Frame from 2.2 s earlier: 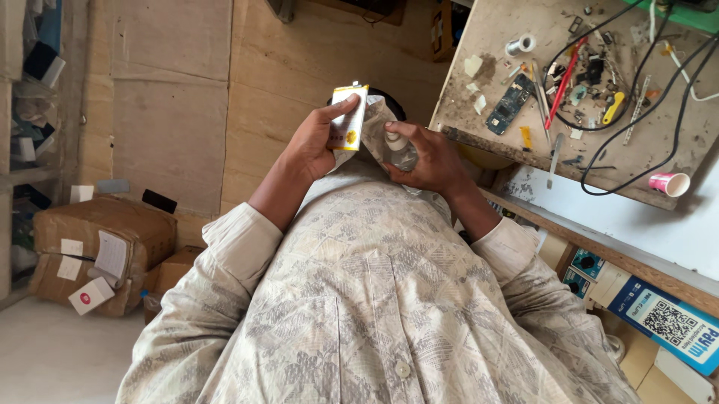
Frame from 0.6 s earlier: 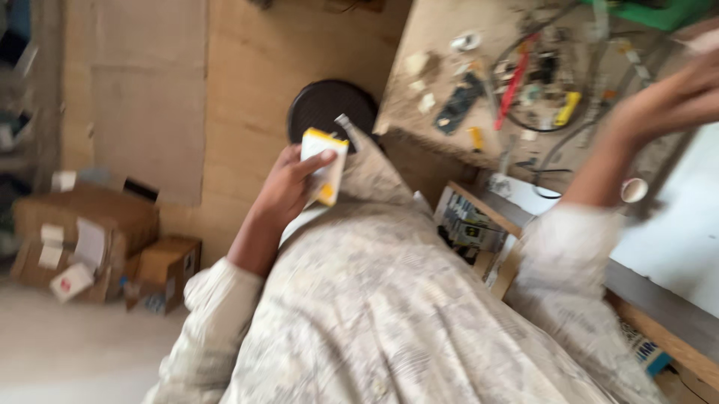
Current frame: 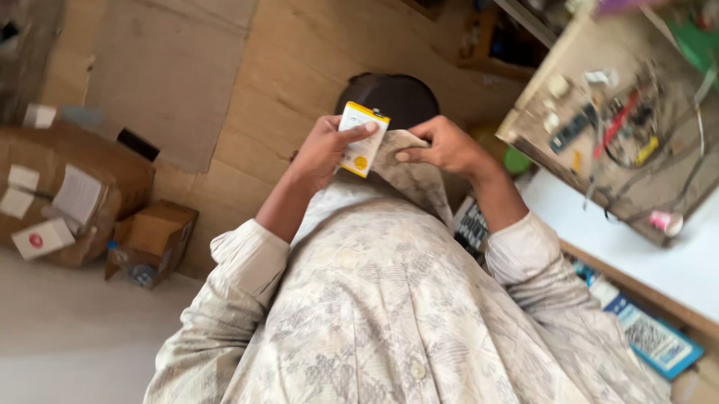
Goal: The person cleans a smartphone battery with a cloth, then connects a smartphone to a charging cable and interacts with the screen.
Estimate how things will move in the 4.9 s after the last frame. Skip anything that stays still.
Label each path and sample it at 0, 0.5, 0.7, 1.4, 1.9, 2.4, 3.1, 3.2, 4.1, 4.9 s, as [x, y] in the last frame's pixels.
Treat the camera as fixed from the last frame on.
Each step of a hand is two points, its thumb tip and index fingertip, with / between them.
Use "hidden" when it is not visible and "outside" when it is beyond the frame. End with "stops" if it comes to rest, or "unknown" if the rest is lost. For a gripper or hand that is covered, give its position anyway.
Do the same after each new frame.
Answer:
white and yellow phone battery: [361, 139] [197, 116] [149, 102] outside outside outside outside outside outside outside
left hand: [372, 126]/[376, 130] [183, 97]/[209, 94] [139, 92]/[159, 82] outside outside outside outside outside outside outside
right hand: [400, 160]/[397, 152] [295, 27]/[270, 22] outside outside outside outside outside outside outside outside

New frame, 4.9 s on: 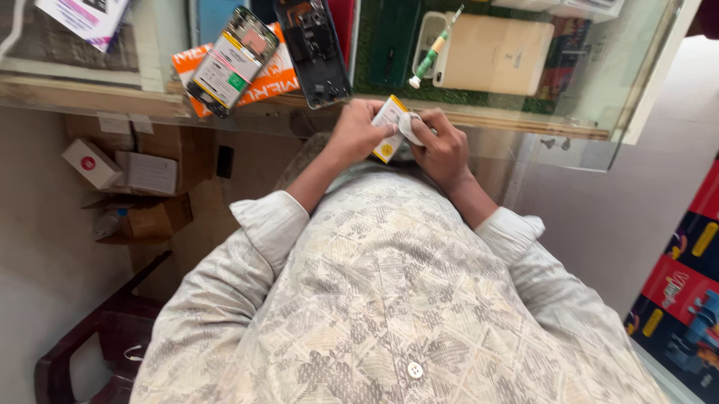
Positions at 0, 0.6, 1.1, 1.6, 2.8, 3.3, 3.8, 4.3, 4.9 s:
right hand: [410, 137]/[411, 124] [407, 136]/[407, 122] [404, 135]/[407, 122] [408, 139]/[406, 124] [399, 134]/[401, 119] stops

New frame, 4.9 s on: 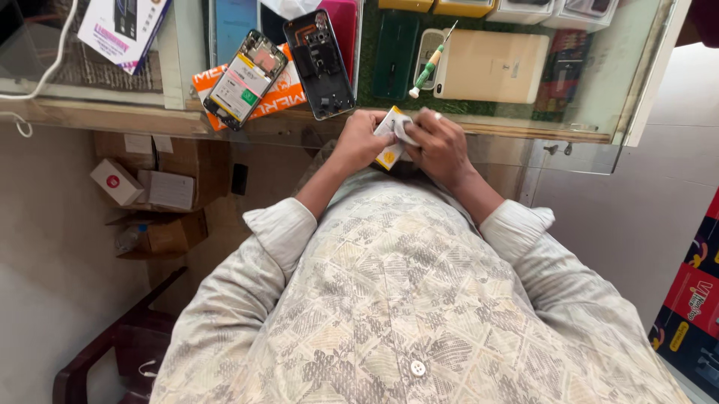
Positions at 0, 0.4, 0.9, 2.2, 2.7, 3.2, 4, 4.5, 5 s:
right hand: [404, 142]/[406, 129] [400, 144]/[403, 134] [397, 144]/[403, 132] [411, 151]/[413, 140] [410, 152]/[410, 143] [406, 153]/[407, 142] [412, 160]/[413, 151] [413, 160]/[413, 150] [419, 152]/[413, 144]

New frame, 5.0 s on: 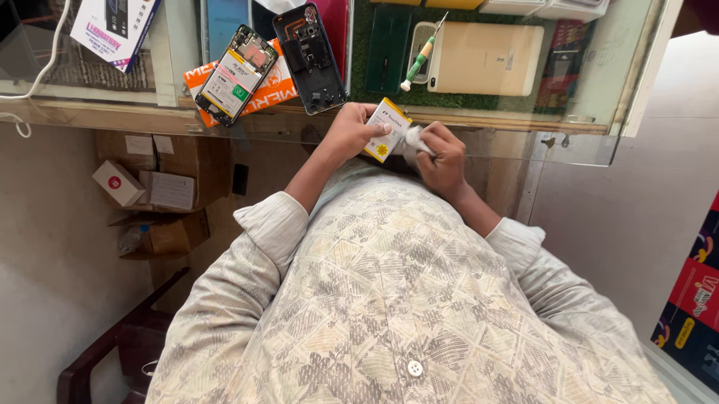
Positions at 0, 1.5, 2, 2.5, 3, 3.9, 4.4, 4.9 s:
white and yellow phone battery: [385, 130] [379, 132] [379, 132] [381, 133] [381, 133] [385, 134] [379, 140] [381, 146]
left hand: [393, 128]/[397, 120] [367, 100]/[383, 122] [373, 105]/[381, 123] [380, 110]/[387, 124] [380, 108]/[389, 125] [369, 115]/[382, 120] [374, 121]/[384, 121] [342, 122]/[373, 128]
right hand: [417, 146]/[411, 138] [392, 130]/[389, 118] [388, 134]/[384, 125] [395, 127]/[387, 114] [395, 127]/[387, 114] [446, 169]/[444, 159] [439, 177]/[444, 173] [400, 155]/[396, 155]

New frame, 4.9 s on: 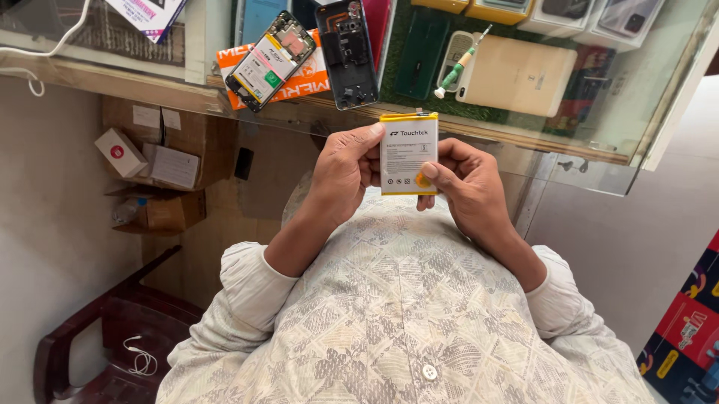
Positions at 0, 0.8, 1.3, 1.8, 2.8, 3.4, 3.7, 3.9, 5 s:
white and yellow phone battery: [409, 154] [401, 136] [403, 116] [369, 132] [418, 142] [405, 132] [405, 129] [434, 123] [393, 149]
left hand: [373, 125]/[402, 135] [360, 115]/[394, 124] [375, 102]/[395, 99] [362, 92]/[417, 103] [425, 105]/[486, 107] [391, 86]/[469, 93] [390, 92]/[443, 104] [404, 107]/[434, 101] [385, 107]/[404, 151]
right hand: [428, 165]/[421, 163] [435, 142]/[422, 144] [428, 128]/[418, 127] [438, 172]/[433, 159] [570, 344]/[583, 341] [451, 175]/[456, 165] [448, 171]/[447, 152] [451, 166]/[443, 150] [450, 185]/[459, 175]

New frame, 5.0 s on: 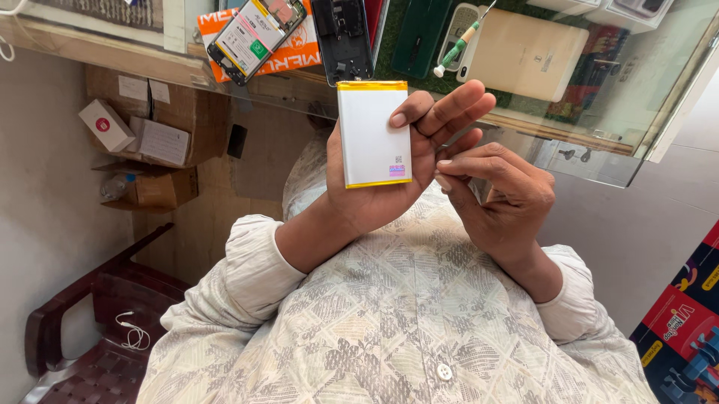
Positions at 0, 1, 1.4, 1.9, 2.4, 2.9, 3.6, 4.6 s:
white and yellow phone battery: [374, 132] [384, 77] [376, 100] [390, 101] [394, 31] outside outside outside
opened smartphone with rubber band: [256, 34] [256, 34] [256, 34] [256, 34] [256, 34] [279, 14] [279, 17] [315, 7]
left hand: [370, 86]/[390, 135] [368, 73]/[395, 64] [345, 93]/[381, 93] [364, 109]/[390, 91] [327, 67]/[341, 54] [288, 62]/outside [300, 50]/[278, 11] [330, 62]/outside
right hand: [438, 173]/[447, 162] [430, 108]/[417, 106] [437, 115]/[416, 119] [441, 106]/[423, 107] [432, 52]/[419, 54] [467, 13]/[467, 13] [326, 53]/[332, 39] [382, 54]/[384, 45]

